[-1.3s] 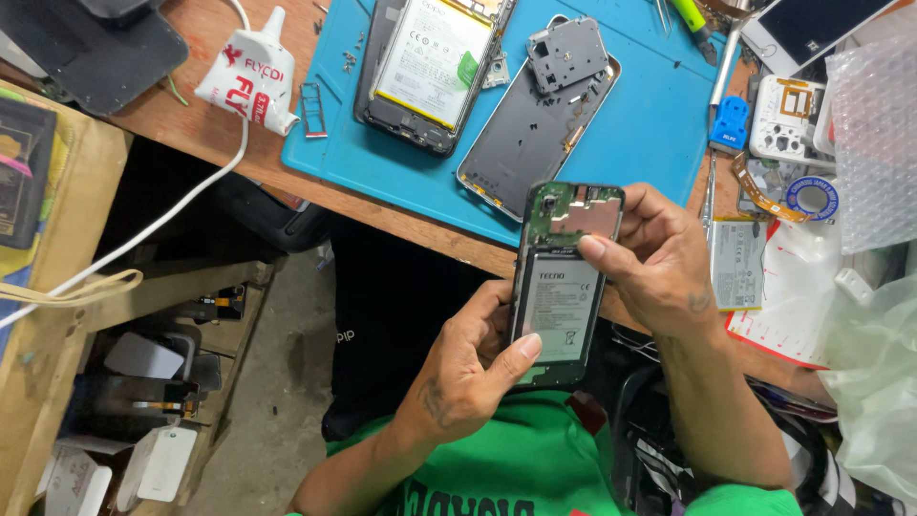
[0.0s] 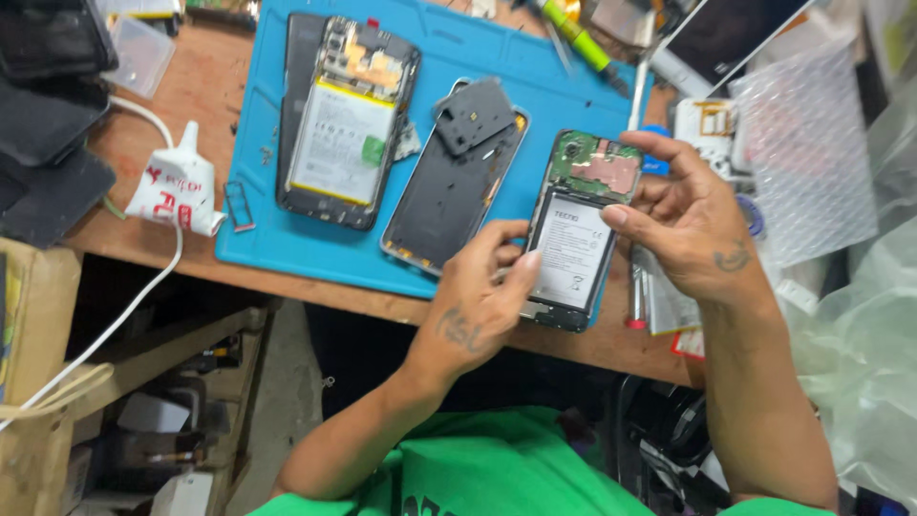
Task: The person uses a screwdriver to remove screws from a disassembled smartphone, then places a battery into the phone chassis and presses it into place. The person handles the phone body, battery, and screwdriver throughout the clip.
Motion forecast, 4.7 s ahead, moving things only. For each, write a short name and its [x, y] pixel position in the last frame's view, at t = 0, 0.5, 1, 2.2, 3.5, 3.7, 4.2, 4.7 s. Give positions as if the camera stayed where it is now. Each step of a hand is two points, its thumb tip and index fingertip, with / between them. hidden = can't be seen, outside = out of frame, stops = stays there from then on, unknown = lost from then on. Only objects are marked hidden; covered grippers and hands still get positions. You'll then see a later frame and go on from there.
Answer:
opened Tecno smartphone with green circuit board: [577, 229] [573, 217] [571, 219] [559, 218] stops
left hand: [538, 253]/[536, 230] [535, 264]/[534, 227] [557, 315]/[546, 222] [546, 280]/[543, 240] [556, 187]/[541, 185] [556, 181]/[552, 177] stops
right hand: [607, 218]/[619, 142] [603, 190]/[611, 132] [605, 183]/[611, 140] [612, 162]/[617, 131] [598, 176]/[615, 138] [604, 170]/[619, 134] [563, 174]/[581, 180] [565, 172]/[576, 174]

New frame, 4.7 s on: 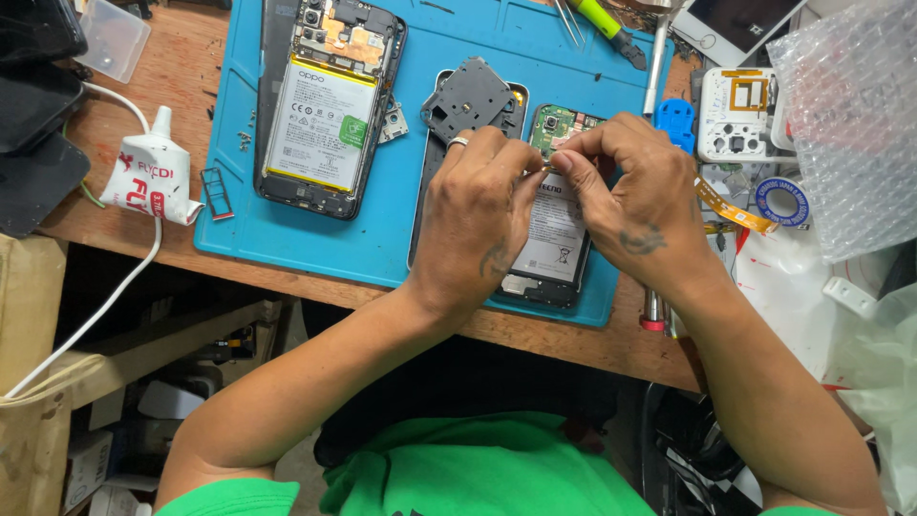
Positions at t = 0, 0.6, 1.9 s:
right hand: [555, 159]/[570, 160] [570, 144]/[578, 141] [565, 183]/[553, 162]

